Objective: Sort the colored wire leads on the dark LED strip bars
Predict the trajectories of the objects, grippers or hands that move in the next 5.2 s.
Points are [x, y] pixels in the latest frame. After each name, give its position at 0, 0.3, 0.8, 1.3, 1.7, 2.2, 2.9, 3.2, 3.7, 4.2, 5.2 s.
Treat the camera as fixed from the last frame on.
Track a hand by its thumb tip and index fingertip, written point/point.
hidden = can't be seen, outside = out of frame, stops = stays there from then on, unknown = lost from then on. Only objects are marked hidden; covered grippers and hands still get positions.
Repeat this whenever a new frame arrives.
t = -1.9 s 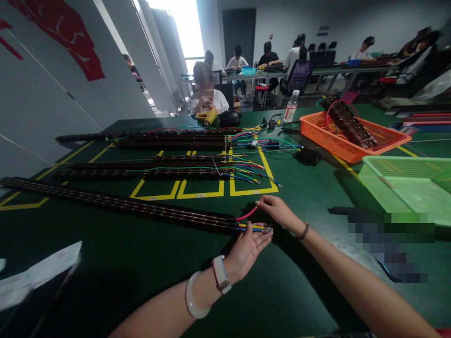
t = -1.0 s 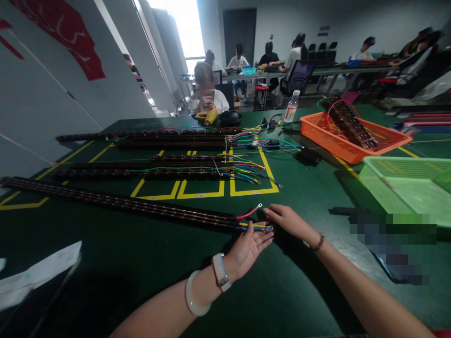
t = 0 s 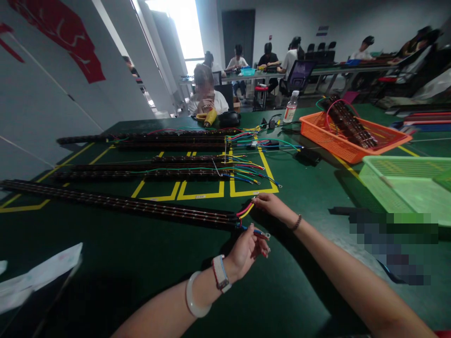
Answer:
red wire lead: [246, 210] [249, 211] [249, 211] [249, 211] [249, 211] [244, 215] [242, 220] [242, 221] [240, 223] [244, 223] [247, 213]
yellow wire lead: [248, 212] [250, 218] [251, 216] [251, 216] [251, 216] [245, 219] [242, 223] [244, 223] [249, 223] [254, 224] [254, 224]
blue wire lead: [255, 230] [255, 230] [254, 227] [250, 221] [251, 223] [244, 224] [241, 227] [241, 227] [240, 229] [253, 229] [254, 229]
left hand: [252, 222]/[267, 238] [251, 221]/[267, 236] [251, 222]/[265, 233] [264, 232]/[264, 241] [264, 232]/[264, 241] [264, 234]/[266, 241] [252, 223]/[272, 228] [252, 225]/[262, 226] [250, 224]/[256, 219] [248, 220]/[269, 228] [250, 221]/[268, 228]
right hand: [251, 201]/[257, 208] [261, 211]/[267, 221] [262, 229]/[270, 240] [261, 221]/[271, 221] [263, 223]/[268, 213] [249, 228]/[247, 216] [250, 224]/[256, 226] [253, 226]/[255, 228] [255, 236]/[246, 226] [267, 230]/[265, 222] [255, 200]/[260, 208]

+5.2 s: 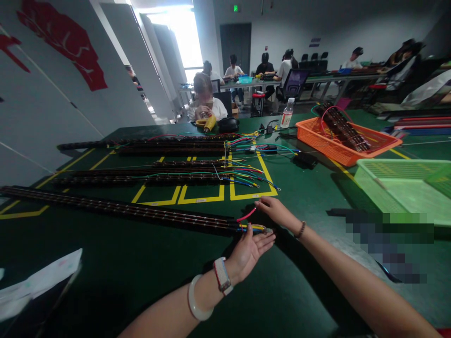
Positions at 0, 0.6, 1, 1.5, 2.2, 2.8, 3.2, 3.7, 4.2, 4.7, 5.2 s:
red wire lead: [247, 215] [247, 215] [248, 217] [246, 213] [249, 214] [249, 214] [249, 214] [243, 219] [239, 223] stops
yellow wire lead: [254, 226] [254, 226] [253, 225] [248, 215] [251, 219] [251, 219] [251, 219] [243, 223] [246, 223] [249, 224] [252, 225]
blue wire lead: [254, 231] [254, 229] [255, 230] [255, 232] [254, 228] [250, 225] [250, 227] [244, 228] [239, 229] [239, 230] [252, 230]
left hand: [250, 223]/[268, 230] [249, 223]/[271, 229] [250, 223]/[268, 233] [251, 225]/[265, 233] [250, 223]/[264, 229] [262, 232]/[266, 239] [263, 233]/[266, 240] [255, 224]/[274, 239] [247, 221]/[260, 224] [248, 221]/[260, 222] [245, 220]/[267, 229]
right hand: [255, 202]/[260, 210] [256, 205]/[261, 211] [264, 227]/[272, 235] [253, 205]/[258, 212] [264, 228]/[273, 239] [261, 223]/[268, 229] [261, 225]/[263, 209] [251, 225]/[249, 222] [251, 229]/[250, 228] [252, 235]/[245, 225] [264, 232]/[263, 224]

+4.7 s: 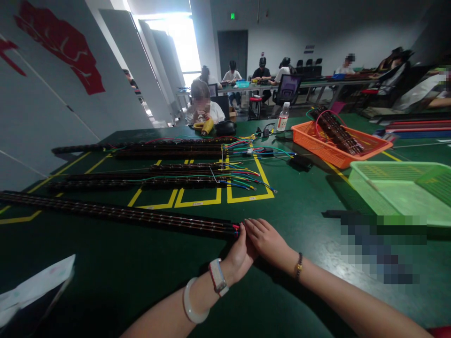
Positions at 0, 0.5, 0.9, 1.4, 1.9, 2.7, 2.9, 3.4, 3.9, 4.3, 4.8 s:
red wire lead: [237, 227] [239, 227] [239, 226] [242, 226] [240, 212] [245, 215] stops
yellow wire lead: [245, 227] [248, 228] [249, 227] [250, 230] [251, 228] [250, 227] [247, 226] [244, 215] [247, 221] stops
blue wire lead: [236, 233] [248, 232] [249, 232] [249, 234] [252, 232] [251, 232] [252, 232] [251, 232] [251, 231] [251, 230] [246, 226]
left hand: [244, 224]/[257, 224] [242, 223]/[264, 231] [241, 223]/[262, 231] [246, 224]/[265, 230] [249, 225]/[266, 236] [247, 224]/[264, 236] [247, 225]/[263, 237] [249, 226]/[259, 237] [247, 224]/[257, 234] [248, 225]/[259, 233] [256, 233]/[261, 239]
right hand: [249, 238]/[242, 228] [261, 234]/[260, 227] [263, 231]/[262, 232] [259, 225]/[264, 230] [241, 195]/[247, 201] [258, 226]/[266, 232] [258, 225]/[266, 232] [249, 203]/[255, 210] [258, 215]/[265, 223] [260, 233]/[267, 242] [258, 224]/[266, 231]

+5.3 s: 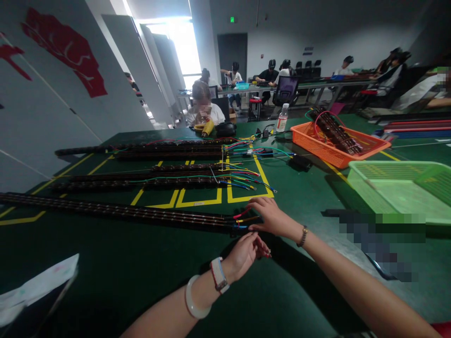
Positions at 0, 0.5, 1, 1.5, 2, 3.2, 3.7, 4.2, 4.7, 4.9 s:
red wire lead: [242, 214] [239, 218] [237, 223] [237, 225] [240, 225] [244, 214] [241, 211] [244, 214] [244, 214] [243, 210]
yellow wire lead: [242, 221] [240, 222] [243, 223] [247, 224] [251, 225] [250, 226] [251, 225] [249, 224] [245, 216] [245, 212]
blue wire lead: [242, 227] [239, 227] [237, 229] [237, 230] [239, 230] [251, 230] stops
left hand: [259, 233]/[260, 241] [258, 231]/[267, 239] [246, 223]/[259, 225] [247, 222]/[256, 223] [244, 221]/[261, 225] [246, 223]/[266, 233] [245, 223]/[267, 235] [246, 222]/[266, 235] [246, 223]/[262, 233] [246, 223]/[260, 233]
right hand: [251, 228]/[247, 210] [246, 227]/[251, 222] [248, 230]/[250, 230] [249, 232]/[244, 228] [263, 225]/[256, 215] [249, 200]/[253, 207] [243, 196]/[248, 202] [258, 225]/[266, 232] [253, 208]/[257, 214] [250, 202]/[253, 207]

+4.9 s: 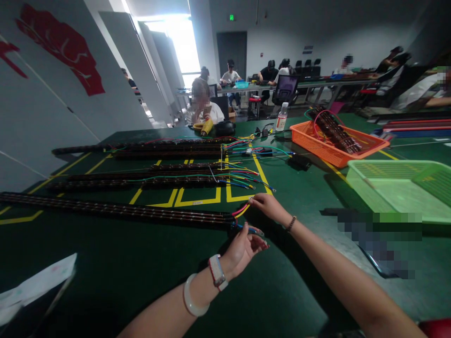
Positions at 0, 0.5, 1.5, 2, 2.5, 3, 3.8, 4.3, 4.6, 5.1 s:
red wire lead: [242, 209] [244, 211] [244, 211] [244, 211] [244, 211] [241, 213] [236, 218] [234, 223] stops
yellow wire lead: [244, 211] [247, 217] [246, 217] [246, 217] [246, 217] [246, 217] [238, 222] hidden hidden hidden
blue wire lead: [249, 229] [250, 227] [246, 223] [247, 223] [245, 224] [245, 224] [237, 225] [234, 228] stops
left hand: [245, 222]/[259, 232] [246, 222]/[260, 233] [255, 229]/[262, 236] [256, 231]/[262, 237] [255, 231]/[262, 237] [256, 232]/[262, 237] [249, 223]/[263, 228] [242, 220]/[255, 223] stops
right hand: [249, 202]/[252, 207] [258, 215]/[265, 224] [257, 223]/[265, 227] [258, 221]/[267, 227] [262, 213]/[268, 221] [252, 221]/[250, 205] [243, 223]/[249, 222] [245, 230]/[246, 230] [246, 230]/[244, 228] [249, 236]/[239, 223]

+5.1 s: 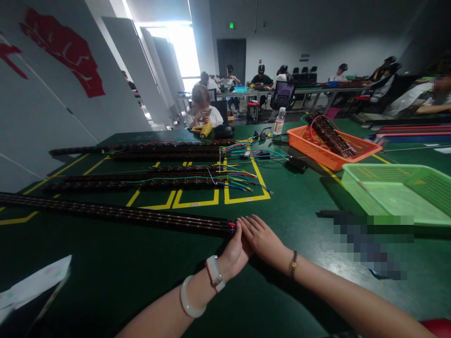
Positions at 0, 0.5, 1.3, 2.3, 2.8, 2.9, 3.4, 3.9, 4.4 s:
red wire lead: [232, 225] [235, 225] [240, 221] [241, 214] stops
blue wire lead: [232, 231] [245, 231] [247, 230] [245, 230] [246, 231] [247, 232] [247, 229] [247, 228] [243, 224]
left hand: [241, 222]/[252, 222] [238, 220]/[256, 226] [242, 222]/[261, 230] [242, 222]/[258, 237] [244, 223]/[256, 234] [245, 223]/[256, 234] [244, 222]/[255, 238] [244, 222]/[255, 235] [249, 227]/[257, 233]
right hand: [247, 237]/[237, 224] [257, 230]/[254, 226] [251, 215]/[257, 220] [253, 215]/[259, 223] [253, 215]/[259, 223] [251, 209]/[255, 216] [253, 210]/[257, 217] [257, 224]/[264, 234] [255, 222]/[260, 228]

